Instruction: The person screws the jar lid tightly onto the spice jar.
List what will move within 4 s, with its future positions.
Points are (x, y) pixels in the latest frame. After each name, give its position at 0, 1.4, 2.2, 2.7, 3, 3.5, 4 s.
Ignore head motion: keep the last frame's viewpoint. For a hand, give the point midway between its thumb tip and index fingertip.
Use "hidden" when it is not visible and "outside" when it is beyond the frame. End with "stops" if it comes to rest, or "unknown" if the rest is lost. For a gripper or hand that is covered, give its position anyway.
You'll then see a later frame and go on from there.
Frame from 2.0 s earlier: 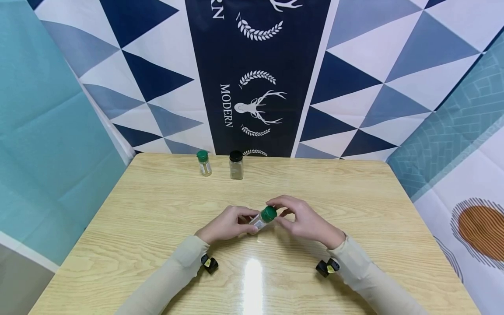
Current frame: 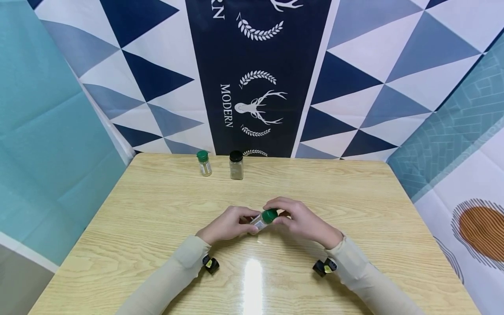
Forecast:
clear glass spice jar: (259, 222) (256, 226) (256, 224) (258, 213) (259, 206) (260, 197) (262, 185)
green jar lid: (269, 215) (257, 213) (257, 210) (258, 200) (260, 193) (260, 184) (263, 174)
left hand: (270, 222) (263, 223) (261, 220) (262, 210) (263, 204) (264, 194) (268, 185)
right hand: (276, 216) (270, 220) (268, 221) (268, 210) (270, 204) (270, 195) (272, 186)

